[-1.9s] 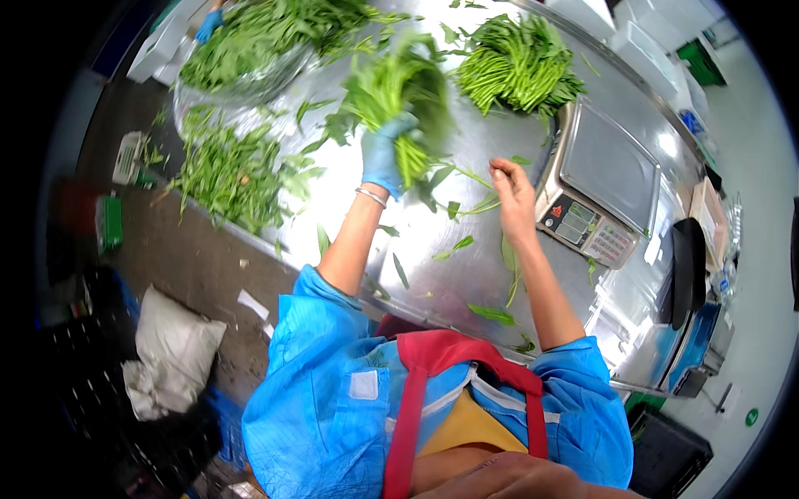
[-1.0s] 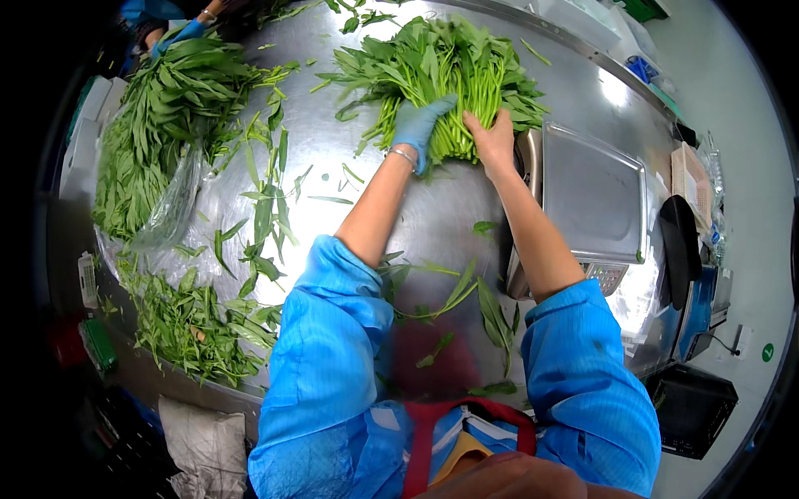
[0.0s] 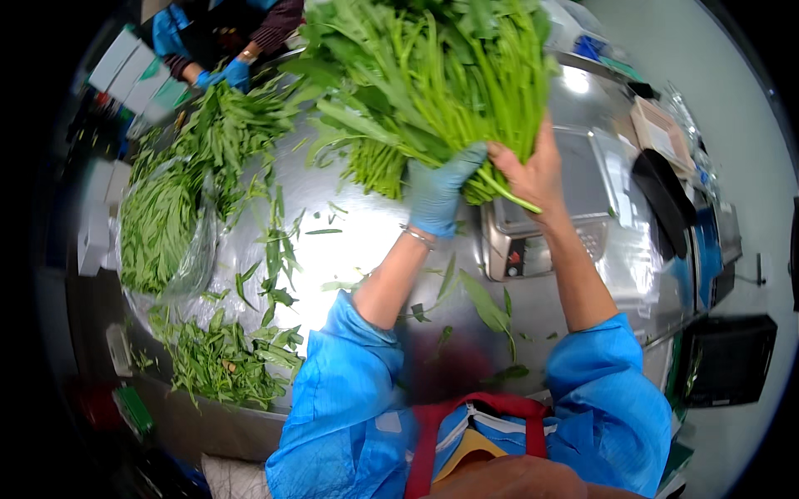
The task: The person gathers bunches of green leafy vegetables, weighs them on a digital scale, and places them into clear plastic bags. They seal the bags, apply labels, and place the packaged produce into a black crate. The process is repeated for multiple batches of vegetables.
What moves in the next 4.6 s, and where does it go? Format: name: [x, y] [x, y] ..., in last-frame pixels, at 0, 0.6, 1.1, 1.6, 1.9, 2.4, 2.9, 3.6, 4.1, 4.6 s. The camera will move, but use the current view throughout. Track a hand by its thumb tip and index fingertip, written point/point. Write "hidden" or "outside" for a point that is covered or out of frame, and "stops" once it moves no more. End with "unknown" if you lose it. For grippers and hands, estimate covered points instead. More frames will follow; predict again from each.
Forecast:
bunch of leafy greens: [462, 94] [571, 158] [563, 158] [563, 158] [563, 158] [563, 158] [563, 158] [564, 158] [559, 164] [559, 168]
bunch of leafy greens: [381, 87] [484, 127] [380, 220] [402, 310] [418, 295] [427, 304] [335, 339] [322, 313] stops
left hand: [478, 151]/[467, 134] [516, 162]/[515, 157] [459, 289]/[446, 270] [440, 354]/[433, 340] [453, 342]/[442, 324] [450, 344]/[450, 331] [375, 386]/[367, 376] [315, 309]/[291, 279] [580, 142]/[595, 132] [575, 151]/[587, 138]
right hand: [489, 145]/[532, 98] [561, 189]/[579, 171] [542, 286]/[532, 272] [448, 365]/[444, 360] [466, 337]/[459, 333] [469, 337]/[461, 328] [606, 217]/[593, 217] [556, 186]/[560, 161] [548, 180]/[556, 171] [542, 277]/[549, 275]

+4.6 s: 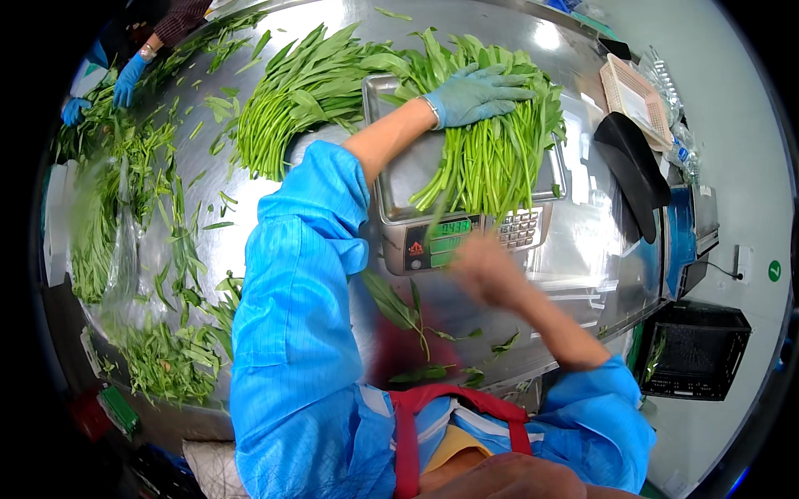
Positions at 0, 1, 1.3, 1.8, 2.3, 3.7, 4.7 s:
bunch of leafy greens: [489, 131] [503, 132] [492, 123] [489, 123] [509, 124] [471, 131] [575, 94]
left hand: [511, 111]/[531, 94] [376, 151]/[396, 169] [420, 138]/[392, 113] [513, 131]/[530, 113] [512, 151]/[450, 79] [374, 109]/[361, 112] [578, 135]/[564, 114]
right hand: [456, 272]/[466, 270] [455, 326]/[451, 316] [511, 145]/[512, 140] [493, 220]/[489, 218] [512, 145]/[519, 142] [594, 190]/[572, 187] [572, 122]/[563, 117]

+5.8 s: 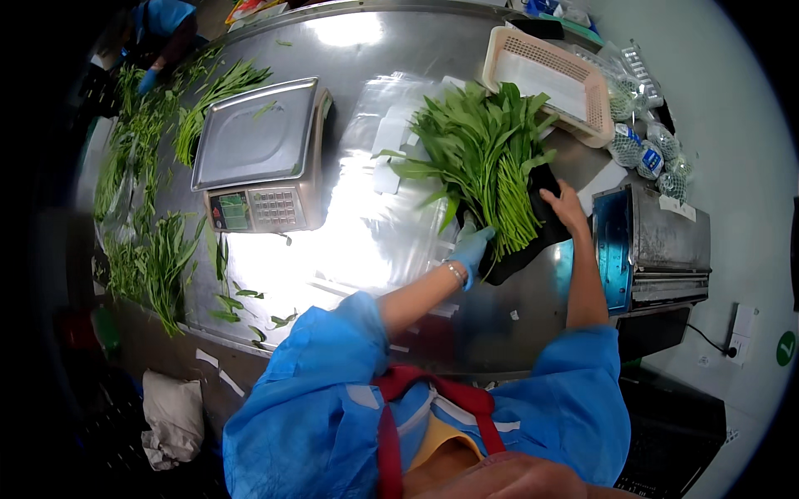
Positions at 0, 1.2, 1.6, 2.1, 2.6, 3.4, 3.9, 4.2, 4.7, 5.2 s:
bunch of leafy greens: [484, 156] [480, 268] [472, 272] [468, 271] [475, 269] [464, 273] [460, 285] [438, 303] [450, 297] [450, 297]
flexible black sheet: [524, 218] [445, 316] [435, 322] stops
leafy green sprig: hidden hidden hidden hidden hidden [394, 234] [339, 254] [270, 268] hidden hidden
left hand: [490, 228]/[474, 206] [449, 318]/[437, 267] [456, 328]/[439, 278] [451, 326]/[442, 280] [435, 297]/[433, 271] [403, 266]/[404, 263] [332, 263]/[341, 258] [276, 285]/[287, 280] [111, 299]/[116, 296] [154, 310]/[152, 309]
right hand: [546, 186]/[557, 174] [541, 224]/[535, 232] [484, 232]/[503, 240] [531, 209]/[527, 215] [521, 290]/[516, 291] [450, 313]/[453, 316] [446, 284]/[442, 277] [394, 281]/[391, 280] [225, 289]/[229, 291] [155, 275]/[161, 277]

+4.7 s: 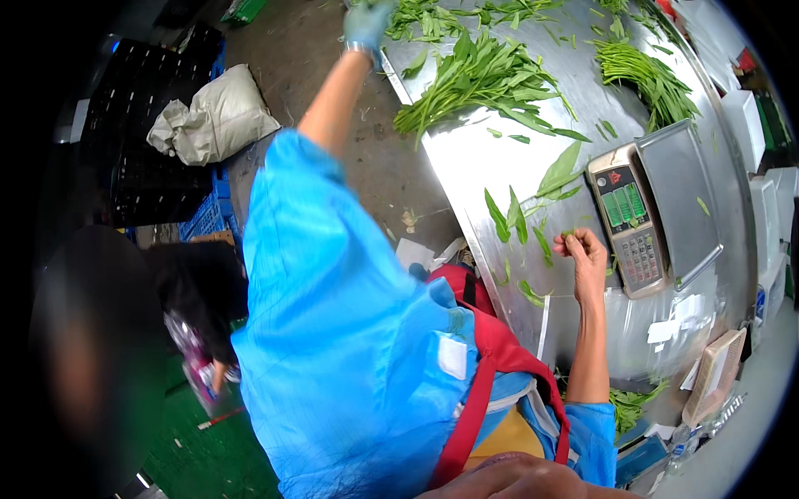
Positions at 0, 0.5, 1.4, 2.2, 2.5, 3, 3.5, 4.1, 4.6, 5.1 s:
bunch of leafy greens: [624, 402] [624, 402] [624, 402] [624, 402] [624, 402] [612, 416] stops
leafy green sprig: hidden [441, 62] hidden [668, 265] [657, 354] hidden hidden hidden hidden hidden
left hand: [418, 7]/[415, 9] [422, 80]/[420, 75] [502, 38]/[497, 28] [620, 256]/[626, 261] [622, 330]/[634, 325] [606, 331]/[612, 333] [517, 466]/[532, 489] [504, 466]/[527, 480] [532, 480]/outside [509, 494]/outside
right hand: [567, 238]/[562, 239] [529, 105]/[523, 111] [569, 243]/[562, 240] [596, 270]/[603, 265] [608, 356]/[613, 348] [582, 389]/[588, 399] [570, 354]/[580, 354] [570, 342]/[581, 341] [566, 336]/[573, 333] [557, 334]/[560, 327]

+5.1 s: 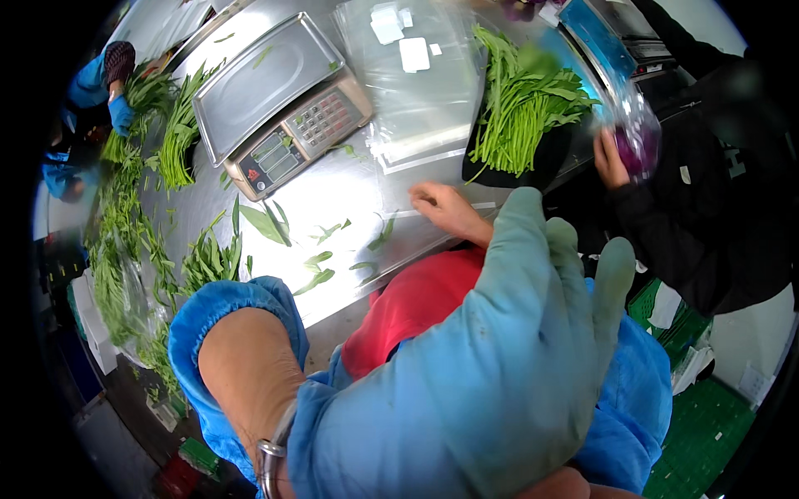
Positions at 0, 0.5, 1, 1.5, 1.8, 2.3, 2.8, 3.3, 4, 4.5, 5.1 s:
bunch of leafy greens: [522, 106] [522, 106] [525, 109] [496, 196] [479, 207] [493, 244] [522, 254] [545, 245] [581, 276] [581, 273] [570, 275]
flexible black sheet: [518, 140] [518, 140] [513, 148] [447, 188] [434, 194] [445, 210] [482, 223] [518, 205] [555, 219] [545, 217] [527, 221]
clear plastic bag: hidden hidden [430, 80] [430, 80] [430, 80] [430, 80] [430, 80] [430, 80] [454, 71] [451, 89] [448, 89]
left hand: [538, 343]/[612, 284] [431, 98]/[423, 86] [468, 102]/[469, 99] [432, 209]/[428, 169] [437, 232]/[438, 197] [398, 243]/[397, 235] [464, 180]/[462, 168] [511, 196]/[474, 139] [473, 139]/[469, 120] [459, 154]/[457, 145] [467, 150]/[465, 148]
right hand: [416, 205]/[411, 199] [535, 189]/[528, 183] [542, 161]/[538, 157] [446, 219]/[438, 228] [442, 175]/[441, 154] [447, 217]/[453, 190] [495, 222]/[498, 205] [536, 216]/[534, 200] [578, 219]/[559, 211] [570, 221]/[550, 208] [550, 222]/[531, 210]

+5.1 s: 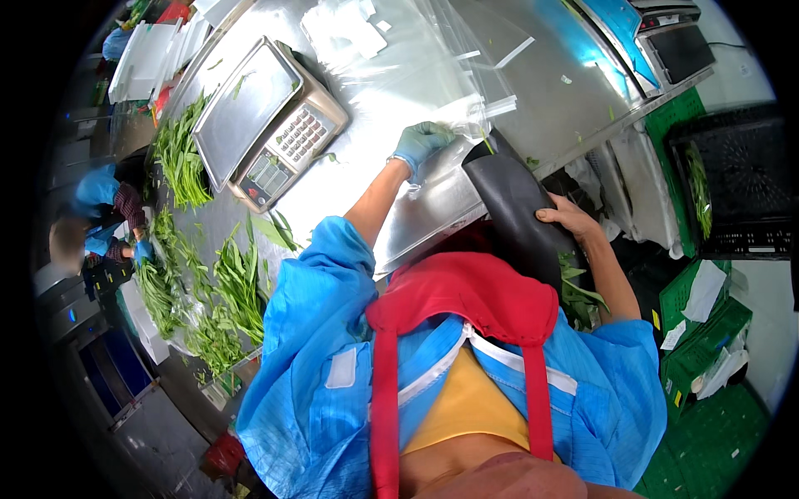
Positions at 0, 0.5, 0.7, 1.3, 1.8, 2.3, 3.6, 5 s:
bunch of leafy greens: [564, 274] [543, 282] [533, 272] [461, 226] [433, 232] [460, 202] [426, 61] [479, 65]
flexible black sheet: [518, 212] [496, 211] [494, 207] [453, 154] [457, 181] [454, 181] hidden hidden
clear plastic bag: [412, 81] [418, 81] [418, 80] [450, 73] [454, 105] [461, 155] [442, 76] [474, 59]
left hand: [450, 139]/[446, 138] [454, 136]/[452, 131] [477, 146]/[479, 138] [427, 122]/[431, 119] [408, 179]/[436, 187] [409, 230]/[411, 245] [429, 126]/[347, 51] [458, 140]/[413, 73]
right hand: [539, 215]/[526, 198] [507, 215]/[508, 191] [500, 192]/[507, 166] [481, 131]/[472, 140] [492, 198]/[492, 200] [503, 248]/[505, 259] [513, 73]/[529, 79] unknown

